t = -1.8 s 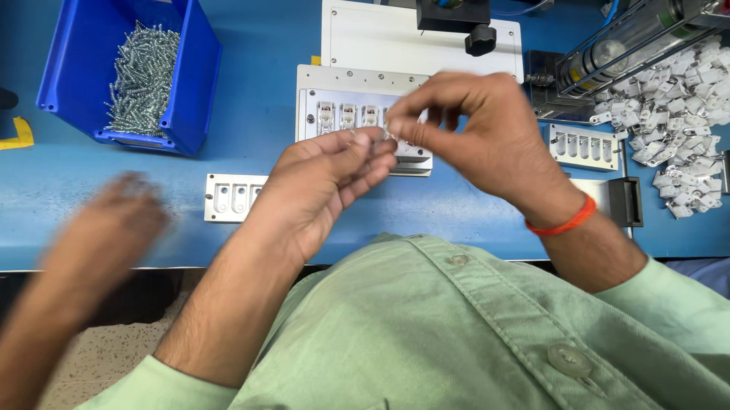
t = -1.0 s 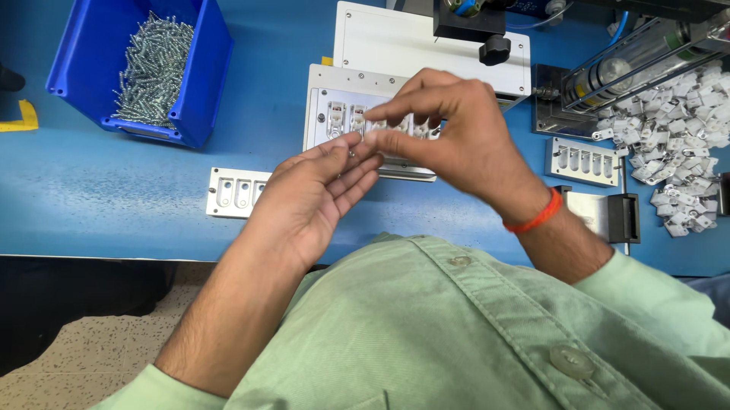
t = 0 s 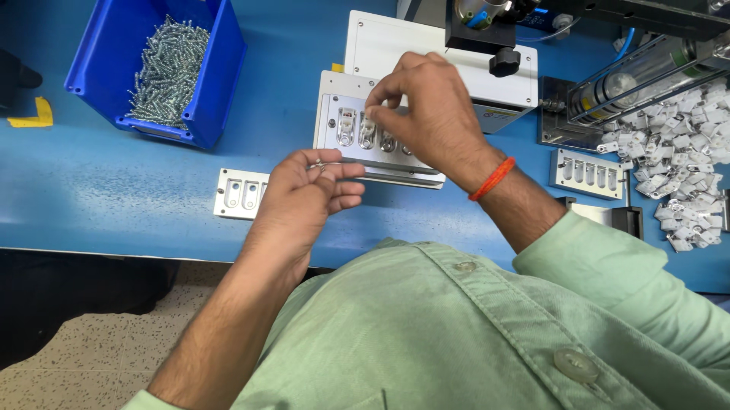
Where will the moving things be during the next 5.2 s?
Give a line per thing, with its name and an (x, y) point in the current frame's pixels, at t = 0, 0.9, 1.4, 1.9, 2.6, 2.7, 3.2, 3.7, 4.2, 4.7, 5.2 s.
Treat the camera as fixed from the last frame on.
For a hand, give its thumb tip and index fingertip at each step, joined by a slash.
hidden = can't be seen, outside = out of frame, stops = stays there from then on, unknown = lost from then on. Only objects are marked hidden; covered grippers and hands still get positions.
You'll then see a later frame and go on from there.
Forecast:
metal jig loaded with white parts: (388, 132) (388, 132) (388, 132) (388, 132) (330, 94) (253, 80) (127, 75) (0, 85) hidden hidden hidden
empty five-slot metal plate: (261, 196) (261, 196) (261, 196) (261, 196) (261, 196) (261, 196) (261, 196) (304, 216) (587, 194) (606, 191) (606, 191)
metal jig loaded with white parts: hidden hidden hidden hidden hidden hidden hidden (616, 251) (616, 251) (620, 227) (386, 148)
small bunch of screws: (323, 166) (362, 137) hidden hidden hidden hidden hidden hidden hidden hidden hidden
left hand: (332, 171)/(342, 158) (361, 141)/(373, 148) (296, 154)/(297, 149) (272, 185)/(281, 185) (205, 308)/(210, 307) (200, 338)/(207, 336) outside/(229, 405) (224, 346)/(230, 342) (228, 332)/(233, 333) (231, 323)/(237, 323) (235, 316)/(240, 315)
right hand: (372, 115)/(376, 111) (369, 144)/(363, 130) (354, 101)/(356, 96) (350, 113)/(350, 105) (335, 145)/(327, 67) (265, 131)/(264, 62) (132, 119)/(110, 48) (329, 242)/(311, 212) (574, 211)/(589, 186) (599, 256)/(605, 191) (380, 184)/(382, 109)

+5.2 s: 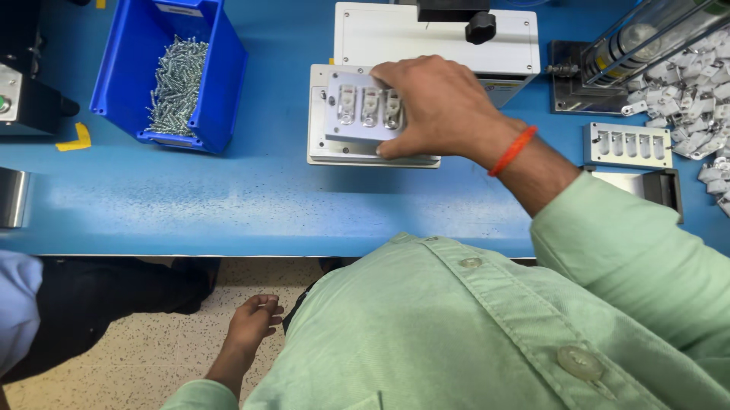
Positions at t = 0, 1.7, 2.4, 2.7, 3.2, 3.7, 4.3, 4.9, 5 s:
metal jig loaded with white parts: (388, 109) (378, 77) stops
small bunch of screws: hidden hidden hidden (156, 56) (165, 76) (155, 77) (152, 76) (154, 84) (153, 86)
left hand: (272, 301)/(277, 300) (262, 245)/(261, 253) (185, 80)/(169, 49) (168, 66)/(157, 55) (148, 76)/(158, 67) (145, 53)/(155, 50) (134, 51)/(148, 44) (140, 72)/(152, 66) (138, 62)/(150, 54)
right hand: (388, 149)/(383, 74) outside (433, 227)/(450, 176) stops

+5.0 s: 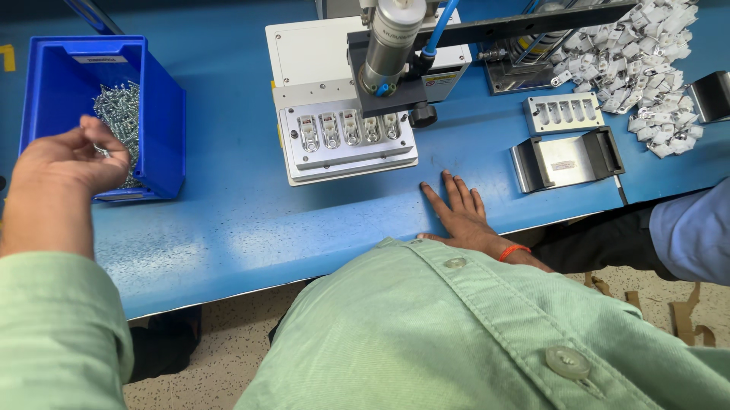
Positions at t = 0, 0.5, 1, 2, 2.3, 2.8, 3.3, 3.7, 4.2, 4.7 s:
small bunch of screws: (99, 149) (210, 149) (399, 148) (337, 185) (348, 176) (391, 172) (372, 152) (363, 173) (356, 174) (413, 160)
left hand: (77, 128)/(90, 117) (361, 151)/(372, 190) (377, 130)/(399, 178) (336, 172)/(354, 167) (353, 175)/(371, 167) (403, 179)/(390, 169) (376, 148)/(385, 143) (367, 175)/(368, 164) (361, 182)/(357, 175) (414, 170)/(404, 161)
right hand: (419, 241)/(420, 187) (404, 177)/(394, 156) (422, 153)/(409, 139) (422, 117)/(417, 106) (418, 111)/(421, 90) (391, 157)/(398, 149) (452, 98)/(450, 83) (420, 111)/(420, 100) (423, 112)/(418, 104) (424, 149)/(426, 142)

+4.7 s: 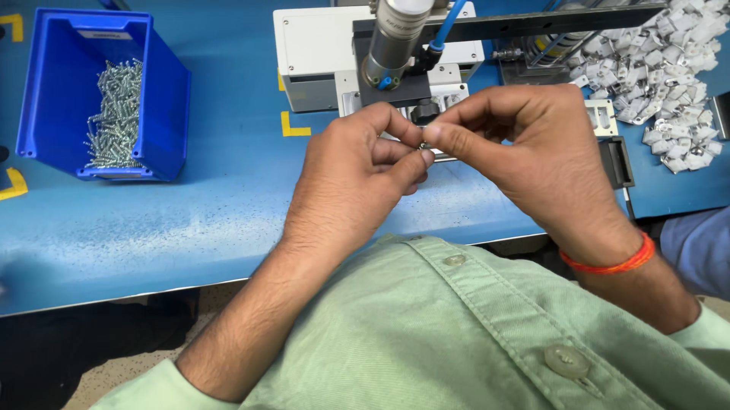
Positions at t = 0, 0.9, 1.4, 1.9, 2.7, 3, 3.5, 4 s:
small bunch of screws: (423, 146) (430, 128) (387, 160) (375, 143) (288, 148) (310, 141) (317, 132) hidden
left hand: (424, 156)/(414, 146) (434, 135)/(431, 127) (389, 165)/(395, 158) (379, 151)/(363, 139) (287, 154)/(270, 133) (309, 149)/(285, 121) (317, 131)/(294, 92) (250, 161)/(234, 140)
right hand: (435, 135)/(439, 127) (447, 122)/(444, 114) (444, 115)/(441, 98) (398, 153)/(390, 140) (339, 120)/(341, 109) (324, 123)/(320, 102) (326, 128)/(327, 118) (308, 120)/(310, 109)

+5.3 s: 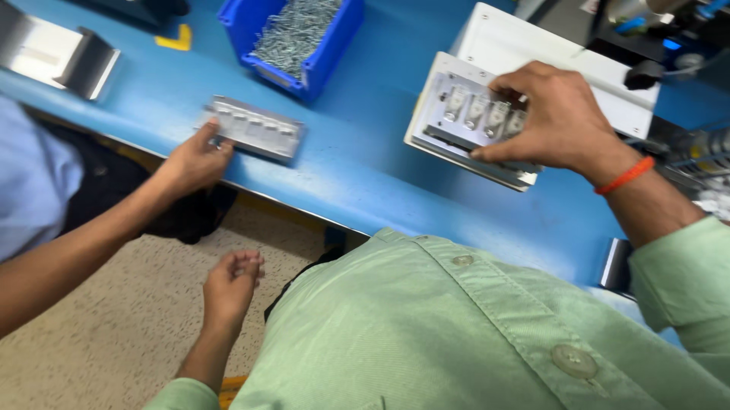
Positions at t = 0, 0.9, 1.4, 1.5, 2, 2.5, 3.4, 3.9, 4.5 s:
metal jig loaded with white parts: (493, 120) (327, 53) (234, 16) (234, 16) hidden hidden hidden hidden hidden
empty five-slot metal plate: (253, 129) (253, 129) (313, 157) (356, 172) (612, 218) (610, 207) (686, 248) (720, 236) (720, 236)
metal jig loaded with white parts: hidden hidden hidden (685, 313) (685, 313) (685, 313) (685, 313) (696, 292) (503, 149)
left hand: (254, 263)/(257, 256) (226, 338)/(230, 335) (241, 303)/(245, 299) (246, 293)/(250, 289) (267, 277)/(269, 277) (281, 267)/(282, 268) (283, 271)/(285, 272) (276, 270)/(278, 270) (284, 281)/(286, 280)

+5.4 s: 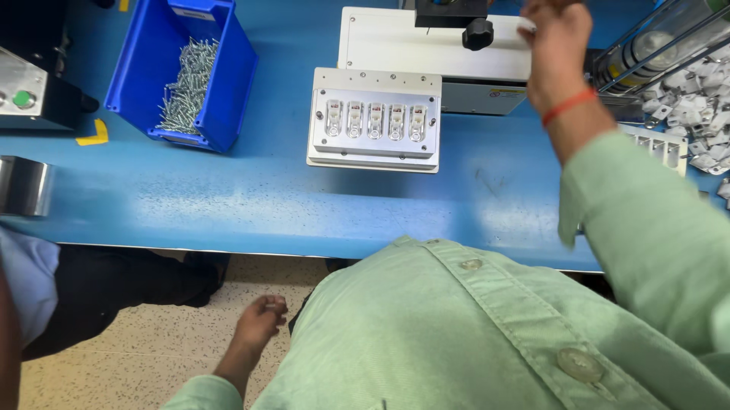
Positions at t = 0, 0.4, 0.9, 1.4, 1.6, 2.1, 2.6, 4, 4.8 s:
small bunch of screws: hidden hidden hidden hidden hidden hidden (202, 74) (194, 55) (390, 161)
left hand: (281, 304)/(285, 303) (280, 320)/(284, 320) (287, 279)/(281, 297) (297, 180)/(289, 197) (223, 94)/(219, 94) (215, 86)/(209, 68) (192, 69)/(196, 62) (204, 48)/(218, 53) (404, 162)/(418, 160)

